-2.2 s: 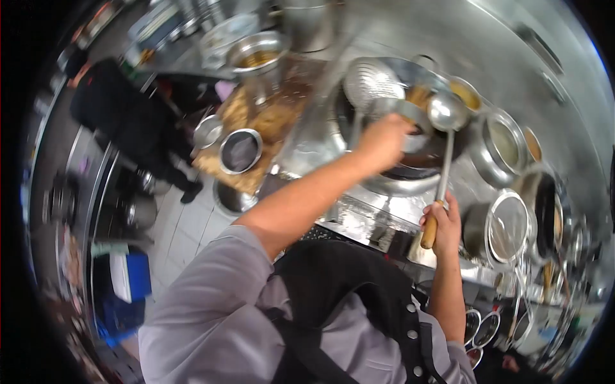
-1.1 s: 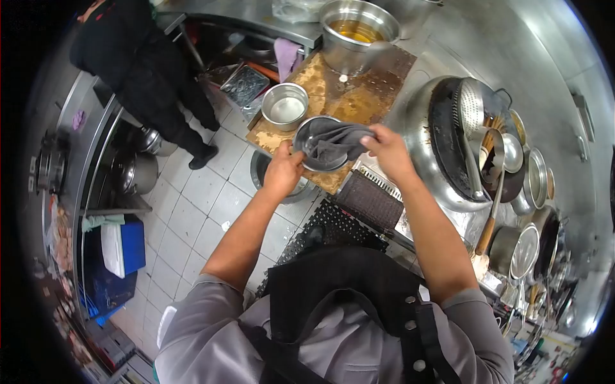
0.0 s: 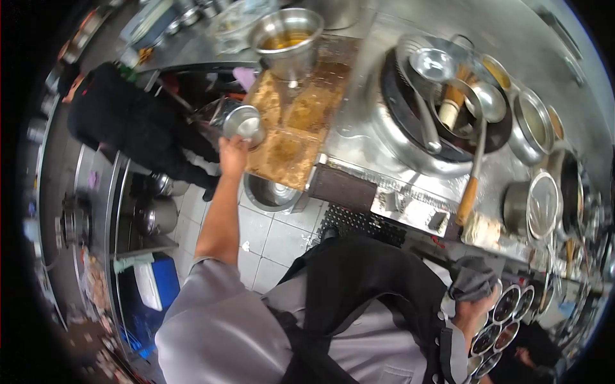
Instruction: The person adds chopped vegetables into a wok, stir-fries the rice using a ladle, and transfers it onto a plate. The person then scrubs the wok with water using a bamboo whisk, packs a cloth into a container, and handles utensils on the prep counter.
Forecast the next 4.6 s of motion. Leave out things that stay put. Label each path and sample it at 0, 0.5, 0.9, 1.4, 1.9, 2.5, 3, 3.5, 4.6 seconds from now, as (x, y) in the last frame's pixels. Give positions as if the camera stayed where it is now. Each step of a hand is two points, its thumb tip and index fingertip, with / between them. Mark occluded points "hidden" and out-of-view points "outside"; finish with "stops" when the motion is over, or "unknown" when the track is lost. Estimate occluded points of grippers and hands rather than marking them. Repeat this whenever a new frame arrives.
gray cloth: (472, 278) (475, 291) (474, 313) (426, 358) outside outside outside outside outside
small steel cup: (244, 126) (358, 135) (390, 63) (431, 68) stops
left hand: (248, 139)/(241, 136) (348, 121)/(349, 131) (385, 66)/(403, 78) (493, 251)/(499, 245) outside outside outside outside outside
right hand: (497, 278)/(488, 262) (501, 291)/(497, 278) (497, 321)/(497, 307) outside/(448, 372) outside unknown

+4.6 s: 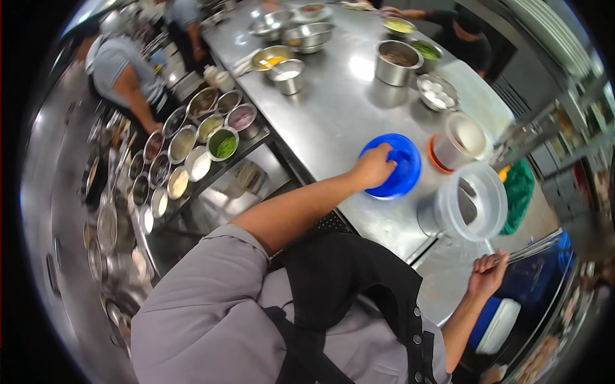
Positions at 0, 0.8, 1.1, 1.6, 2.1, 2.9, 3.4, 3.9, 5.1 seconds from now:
gray cloth: (466, 202) (422, 217) (348, 235) (169, 346) outside stops
blue plastic lid: (390, 166) (326, 165) (326, 165) (326, 165) hidden hidden hidden hidden hidden
translucent plastic container: (466, 204) (432, 211) (369, 219) (169, 334) outside stops
metal tongs: (527, 251) (487, 196) (434, 196) (222, 297) (162, 313) (163, 297) (112, 348) (111, 334) (136, 261)
rectangular steel utensil rest: (173, 316) (173, 316) (173, 316) (173, 316) (173, 316) (173, 316) (133, 343) (120, 346) (128, 341)
dark brown cloth: (204, 357) (204, 357) (204, 357) (204, 357) (204, 357) (204, 357) (204, 357) (204, 357) (159, 324)
left hand: (395, 161)/(390, 147) (406, 209)/(402, 186) (318, 244)/(314, 213) (172, 367)/(155, 360) outside (194, 345)/(195, 347) (272, 366)/(274, 368) (292, 363)/(295, 365) (145, 314)/(146, 316)
right hand: (508, 256)/(500, 248) (460, 228)/(462, 214) (393, 242)/(401, 213) (171, 334)/(164, 320) (171, 322)/(169, 320) (160, 297)/(165, 299) (110, 343)/(117, 345) (101, 329)/(110, 334) (139, 268)/(140, 263)

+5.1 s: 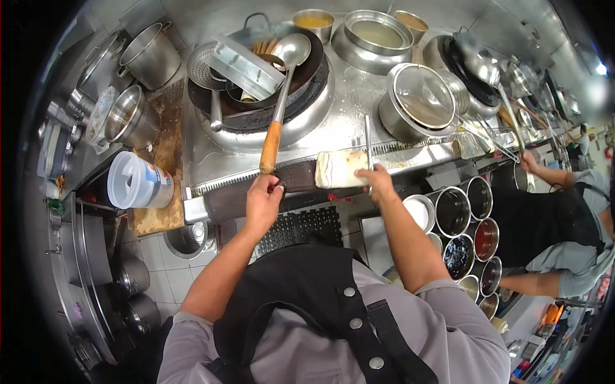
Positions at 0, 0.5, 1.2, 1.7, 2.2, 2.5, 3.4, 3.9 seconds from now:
translucent plastic container: (138, 182) (138, 182) (138, 182) (138, 182) (138, 182) (142, 176) (195, 151) (198, 154)
metal tongs: (368, 149) (368, 177) (353, 179) (68, 123) (122, 157) (255, 225) (150, 146) (154, 160)
dark brown cloth: (259, 192) (225, 196) (81, 175) (109, 201) hidden hidden hidden hidden
stained white folded cloth: (342, 168) (328, 196) (305, 230) (96, 169) (125, 173) (134, 167) (150, 162) (157, 163)
left hand: (278, 184)/(275, 181) (162, 167)/(159, 159) (49, 162)/(48, 157) (89, 207)/(88, 200) (114, 198)/(117, 193) (119, 194)/(119, 187) (158, 175)/(160, 170) (152, 242)/(153, 238)
right hand: (357, 169)/(363, 167) (344, 196)/(345, 189) (317, 236)/(330, 214) (84, 174)/(89, 144) (131, 187)/(141, 185) (260, 251)/(266, 250) (159, 136)/(167, 132) (152, 144)/(159, 142)

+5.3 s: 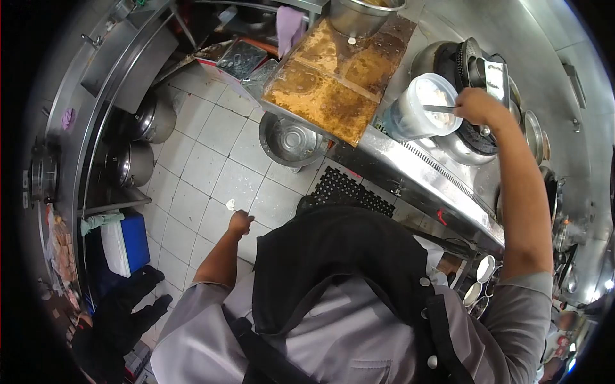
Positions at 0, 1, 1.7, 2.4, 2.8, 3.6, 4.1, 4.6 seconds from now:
metal tongs: (440, 109) (447, 123) (447, 125) (442, 121) (450, 118) (435, 114) (441, 117) (454, 119)
large steel basin: (293, 137) (293, 137) (293, 137) (293, 137) (233, 109) (257, 61) (259, 67) (259, 67)
left hand: (252, 215)/(248, 212) (215, 227)/(213, 225) (225, 250)/(221, 248) (233, 165)/(234, 167) (227, 135)/(226, 133) (242, 83)/(242, 80) (213, 147)/(219, 141) (244, 178)/(246, 177)
right hand: (463, 111)/(465, 106) (465, 130)/(468, 127) (464, 132)/(468, 131) (458, 129)/(463, 129) (466, 127)/(467, 120) (444, 123)/(449, 121) (451, 126)/(458, 127) (478, 130)/(477, 131)

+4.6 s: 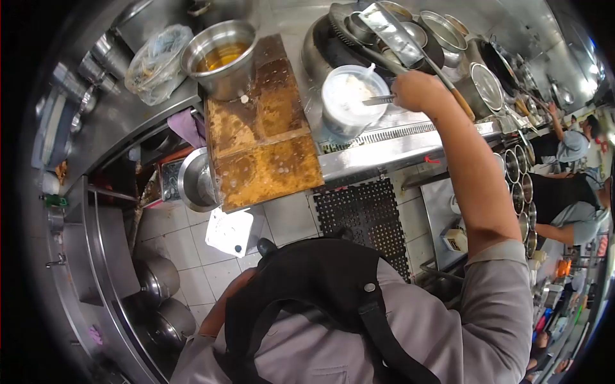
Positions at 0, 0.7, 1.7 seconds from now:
metal tongs: (380, 100) (426, 146) hidden
left hand: (266, 272)/(265, 268) (301, 265)/(295, 257) (356, 197)/(354, 192)
right hand: (406, 92)/(405, 91) (436, 158)/(437, 147) (462, 171)/(463, 162)

